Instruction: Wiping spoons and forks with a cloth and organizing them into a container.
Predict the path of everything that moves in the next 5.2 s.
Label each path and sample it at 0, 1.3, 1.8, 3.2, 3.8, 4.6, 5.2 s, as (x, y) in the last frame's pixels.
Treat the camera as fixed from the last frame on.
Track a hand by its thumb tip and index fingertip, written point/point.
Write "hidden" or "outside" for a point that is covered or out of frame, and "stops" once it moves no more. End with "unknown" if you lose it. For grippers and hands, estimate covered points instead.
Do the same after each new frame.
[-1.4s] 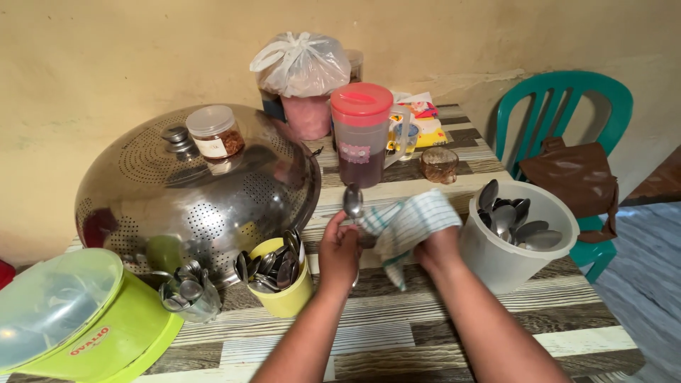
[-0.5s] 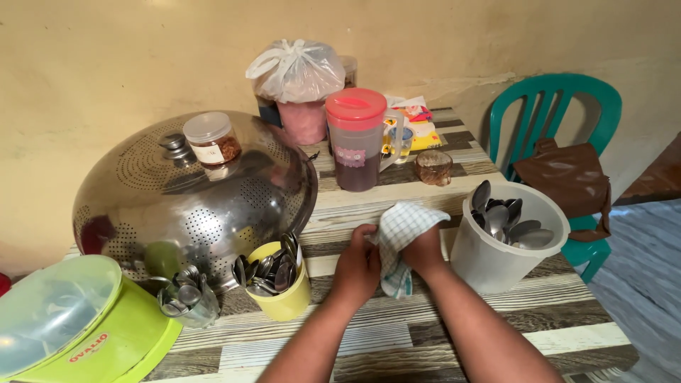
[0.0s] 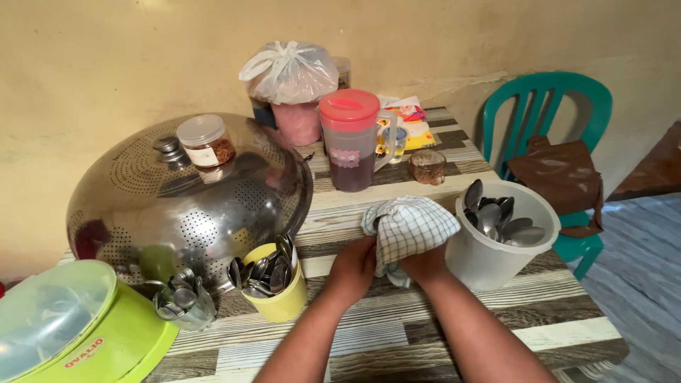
white and teal checkered cloth: (409, 230) (555, 212) (599, 221) (352, 207) (401, 221) stops
metal spoon: hidden hidden hidden (267, 199) (366, 228) (396, 223) (390, 255)
left hand: (371, 251)/(378, 247) (434, 268)/(435, 264) (391, 292)/(387, 287) (247, 176)/(243, 172) (357, 185)/(361, 184) (390, 266)/(382, 276) (381, 283)/(388, 287)
right hand: (403, 225)/(401, 214) (525, 207)/(529, 201) (565, 189)/(557, 182) (364, 177)/(353, 170) (366, 202)/(360, 192) (407, 207)/(396, 206) (404, 200)/(400, 198)

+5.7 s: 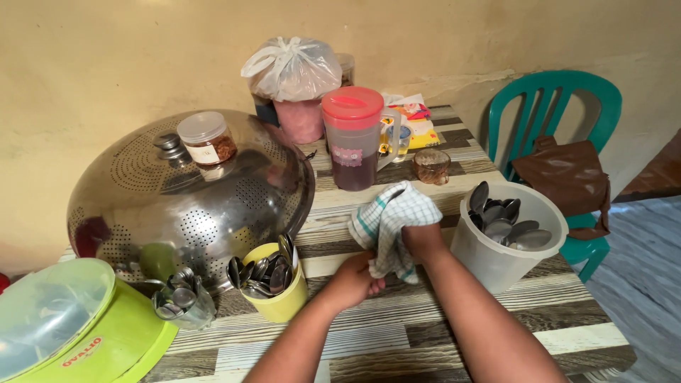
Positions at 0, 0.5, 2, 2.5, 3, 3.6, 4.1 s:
white and teal checkered cloth: (392, 223) (398, 223) (390, 227) (393, 232) (386, 232) (386, 237) (390, 228)
metal spoon: (382, 250) (385, 249) (386, 222) (383, 214) (378, 212) (369, 215) (355, 228)
left hand: (380, 263)/(384, 273) (380, 260)/(386, 267) (374, 254)/(384, 256) (369, 255)/(379, 248) (366, 250)/(374, 239) (364, 254)/(372, 232) (358, 237)/(343, 208)
right hand: (398, 221)/(389, 204) (395, 210)/(398, 205) (387, 227)/(383, 209) (386, 227)/(378, 214) (379, 226)/(375, 213) (375, 244)/(371, 225) (374, 234)/(369, 212)

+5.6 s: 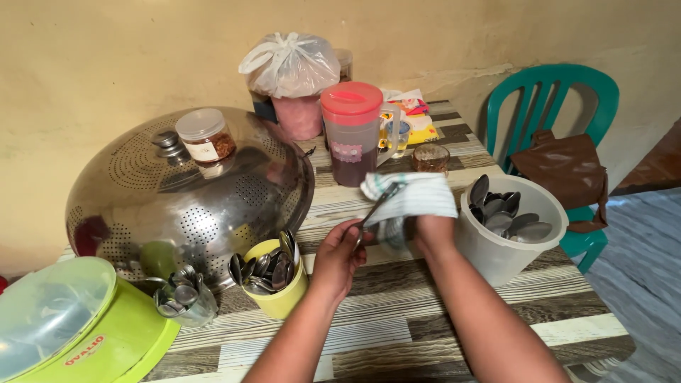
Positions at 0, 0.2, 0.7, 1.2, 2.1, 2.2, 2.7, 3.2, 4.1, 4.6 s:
white and teal checkered cloth: (412, 200) (413, 200) (397, 214) (370, 234) (398, 215) (401, 216) (407, 215) (398, 214) (382, 226) (392, 223)
metal spoon: (375, 207) (394, 211) (380, 223) (362, 210) (380, 223) (383, 221) (387, 227) (378, 235) (380, 209) (360, 229)
left hand: (354, 231)/(361, 223) (368, 239)/(374, 227) (374, 249)/(376, 240) (359, 233)/(360, 234) (375, 245)/(379, 240) (381, 250)/(383, 243) (384, 255)/(384, 242) (378, 249)/(382, 238) (378, 249)/(377, 247) (346, 228)/(354, 238)
right hand: (420, 188)/(418, 178) (427, 188)/(418, 180) (411, 189)/(391, 192) (390, 203)/(379, 203) (409, 189)/(389, 195) (417, 187)/(395, 192) (423, 187)/(414, 186) (401, 194)/(391, 191) (402, 201)/(386, 202) (376, 223)/(379, 204)

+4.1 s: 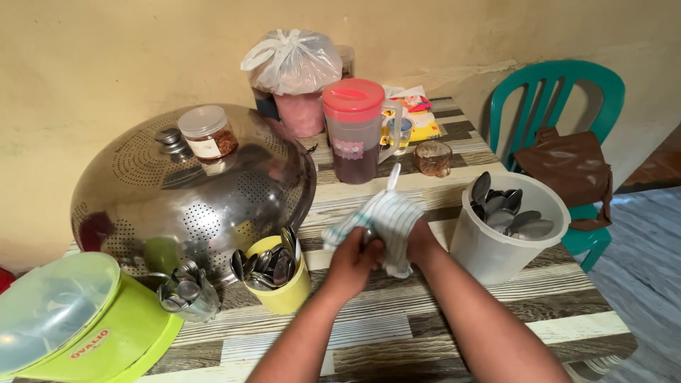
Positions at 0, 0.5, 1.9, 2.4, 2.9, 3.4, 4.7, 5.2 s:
white and teal checkered cloth: (383, 223) (393, 220) (391, 219) (399, 221) (403, 218) (398, 220) (399, 220) (413, 218)
metal spoon: (382, 206) (361, 226) (393, 199) (392, 218) (388, 241) (386, 235) (386, 231) (387, 248)
left hand: (379, 246)/(379, 244) (347, 225)/(356, 235) (372, 242)/(376, 255) (378, 262)/(385, 264) (383, 269)/(384, 276) stops
right hand: (404, 198)/(388, 199) (378, 220)/(380, 201) (385, 207)/(381, 205) (398, 202)/(398, 198) (403, 221)/(408, 211) (390, 207)/(395, 201) (386, 214)/(391, 204) (414, 199)/(415, 196)

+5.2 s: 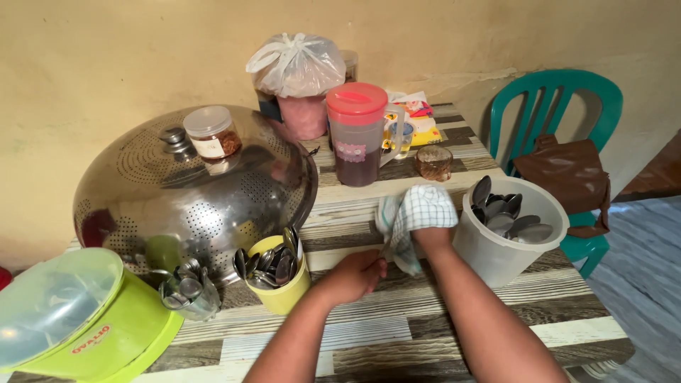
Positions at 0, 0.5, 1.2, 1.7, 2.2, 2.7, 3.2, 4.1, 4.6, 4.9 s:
white and teal checkered cloth: (414, 218) (395, 221) (394, 226) (392, 226) (420, 218) (460, 239) outside (602, 202) (568, 188) (561, 188)
metal spoon: (387, 248) (385, 224) (385, 212) (384, 211) (382, 232) (453, 222) (576, 205) (534, 217) (521, 208) (522, 209)
left hand: (381, 266)/(383, 272) (380, 261)/(380, 272) (378, 262)/(378, 272) (378, 262)/(379, 273) (376, 261)/(374, 270) (367, 245)/(374, 242) (507, 218)/(503, 214) (513, 216)/(509, 212) (495, 221)/(488, 219) (488, 223)/(482, 221)
right hand: (414, 199)/(416, 196) (393, 201)/(387, 200) (387, 221)/(392, 214) (391, 220)/(384, 207) (398, 213)/(394, 196) (428, 234)/(425, 205) (607, 230)/(609, 211) (566, 185)/(575, 181) (546, 172)/(550, 168) (541, 176)/(530, 165)

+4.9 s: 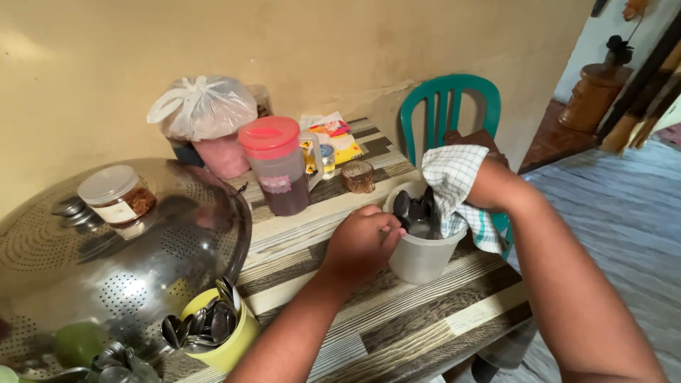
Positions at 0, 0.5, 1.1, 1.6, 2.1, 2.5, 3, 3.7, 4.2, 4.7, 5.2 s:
white and teal checkered cloth: (455, 186) (470, 181) (431, 178) (268, 243) (286, 242) (321, 243) (343, 267) (344, 248) (333, 254) (347, 248) (350, 253)
metal spoon: hidden hidden hidden hidden (211, 281) (180, 240) (311, 278) (320, 297) (324, 307) (304, 266) (317, 275)
left hand: (401, 232)/(396, 231) (383, 248)/(377, 244) (209, 260)/(212, 254) (202, 278)/(208, 277) (198, 274)/(200, 271) (167, 225)/(156, 219) (298, 239)/(296, 238) (318, 269)/(319, 267) (326, 285)/(336, 284) (299, 276)/(298, 276) (311, 284)/(315, 272)
right hand: (438, 179)/(428, 171) (446, 183)/(442, 173) (420, 192)/(413, 180) (266, 219)/(259, 207) (288, 222)/(282, 211) (324, 217)/(308, 215) (300, 253)/(293, 249) (333, 248)/(327, 231) (331, 243)/(323, 230) (334, 245)/(332, 224) (333, 254)/(323, 239)

